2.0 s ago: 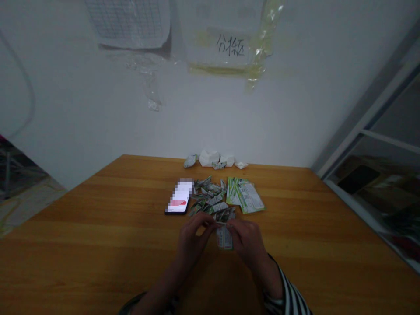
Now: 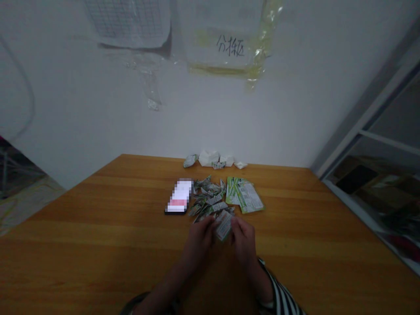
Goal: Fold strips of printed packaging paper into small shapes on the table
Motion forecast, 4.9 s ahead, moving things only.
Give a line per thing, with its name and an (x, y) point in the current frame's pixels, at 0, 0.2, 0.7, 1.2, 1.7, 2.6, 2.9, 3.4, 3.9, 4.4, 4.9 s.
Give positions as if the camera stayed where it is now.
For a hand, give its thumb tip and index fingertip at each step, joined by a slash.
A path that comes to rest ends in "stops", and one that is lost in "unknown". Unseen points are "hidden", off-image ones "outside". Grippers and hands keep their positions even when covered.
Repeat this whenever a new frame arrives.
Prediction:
printed packaging paper strip: (223, 226) (223, 224) (213, 222) (220, 237) (219, 239) (220, 229) (222, 226) (220, 228) (220, 229) (219, 232) (221, 234)
left hand: (218, 221)/(217, 233) (218, 218)/(217, 228) (210, 212)/(207, 225) (217, 223)/(216, 234) (218, 225)/(215, 235) (218, 221)/(214, 229) (221, 222)/(216, 229) (216, 218)/(213, 225) (216, 218)/(212, 225) (215, 218)/(211, 225) (217, 220)/(214, 228)
right hand: (232, 217)/(232, 234) (232, 216)/(229, 234) (220, 231)/(217, 208) (222, 237)/(217, 224) (223, 247)/(219, 235) (224, 223)/(221, 224) (224, 222)/(222, 229) (222, 223)/(220, 233) (223, 225)/(220, 235) (224, 226)/(224, 240) (226, 228)/(227, 242)

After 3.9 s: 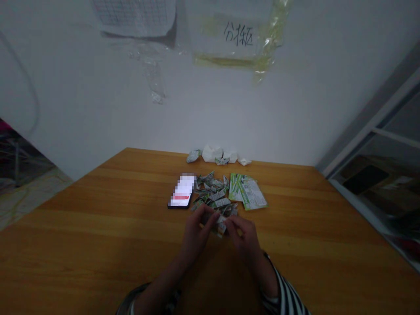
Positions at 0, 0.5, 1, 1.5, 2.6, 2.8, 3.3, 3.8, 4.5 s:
printed packaging paper strip: (222, 225) (221, 227) (223, 230) (223, 229) (220, 234) (219, 234) (221, 223) (228, 212) (225, 216)
left hand: (218, 214)/(214, 220) (218, 214)/(213, 221) (220, 216)/(216, 224) (219, 219)/(217, 226) (225, 220)/(219, 223) (223, 220)/(217, 224) (217, 212)/(217, 206) (215, 208)/(215, 205) (217, 210)/(220, 206)
right hand: (226, 221)/(222, 231) (227, 222)/(226, 236) (229, 224)/(229, 238) (226, 224)/(223, 235) (224, 227)/(228, 239) (221, 229)/(225, 239) (224, 220)/(224, 232) (228, 214)/(231, 231) (229, 218)/(224, 218)

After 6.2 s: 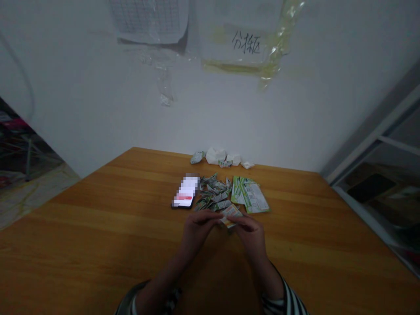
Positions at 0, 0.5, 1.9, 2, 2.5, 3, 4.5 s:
printed packaging paper strip: (230, 216) (231, 213) (233, 215) (233, 215) (234, 213) (234, 215) (225, 228)
left hand: (221, 221)/(223, 218) (223, 221)/(226, 218) (226, 219)/(227, 217) (226, 219)/(228, 218) (225, 217)/(226, 216) (226, 216)/(227, 217) (220, 210)/(233, 221)
right hand: (233, 226)/(229, 218) (233, 221)/(232, 222) (235, 216)/(237, 221) (235, 216)/(237, 221) (235, 211)/(234, 233) (235, 214)/(234, 232) (235, 225)/(231, 224)

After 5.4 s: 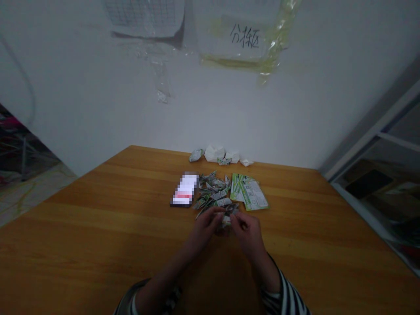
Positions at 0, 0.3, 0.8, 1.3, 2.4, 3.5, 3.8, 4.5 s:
left hand: (226, 215)/(227, 214) (226, 217)/(226, 209) (218, 220)/(226, 214) (223, 220)/(225, 214) (224, 211)/(229, 210) (228, 221)/(235, 211) (225, 217)/(231, 213) (228, 227)/(227, 209)
right hand: (231, 216)/(235, 231) (234, 216)/(229, 211) (231, 224)/(225, 215) (232, 220)/(229, 219) (224, 228)/(222, 209) (229, 216)/(225, 203) (235, 214)/(229, 207) (231, 228)/(228, 206)

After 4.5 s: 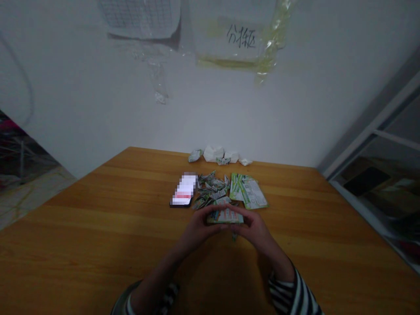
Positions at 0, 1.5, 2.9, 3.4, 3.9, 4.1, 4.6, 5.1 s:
left hand: (227, 226)/(226, 209) (225, 220)/(226, 205) (225, 219)/(227, 210) (229, 227)/(230, 218) (225, 218)/(228, 209) (218, 210)/(220, 198) (213, 207)/(218, 204) (226, 222)/(225, 209)
right hand: (230, 227)/(227, 205) (230, 224)/(227, 205) (228, 219)/(227, 210) (234, 220)/(233, 219) (231, 217)/(230, 218) (232, 213)/(232, 209) (227, 217)/(225, 213) (227, 223)/(226, 211)

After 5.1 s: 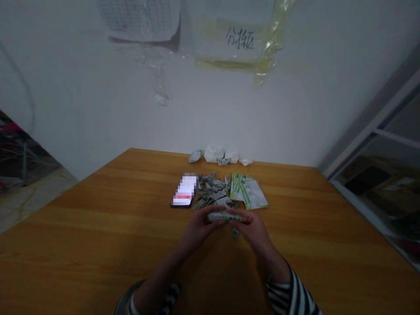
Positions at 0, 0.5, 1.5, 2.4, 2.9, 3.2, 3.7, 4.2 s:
printed packaging paper strip: (224, 216) (225, 215) (229, 223) (222, 219) (220, 225) (215, 221) (222, 216) (224, 222)
left hand: (226, 222)/(226, 209) (220, 217)/(225, 217) (229, 220)/(230, 231) (220, 220)/(227, 210) (221, 213)/(221, 210) (216, 210)/(214, 209) (221, 212)/(220, 204) (219, 208)/(223, 204)
right hand: (228, 223)/(226, 211) (233, 216)/(231, 215) (232, 216)/(234, 219) (231, 222)/(223, 209) (229, 222)/(218, 224) (223, 223)/(218, 218) (219, 224)/(227, 211) (230, 219)/(227, 221)

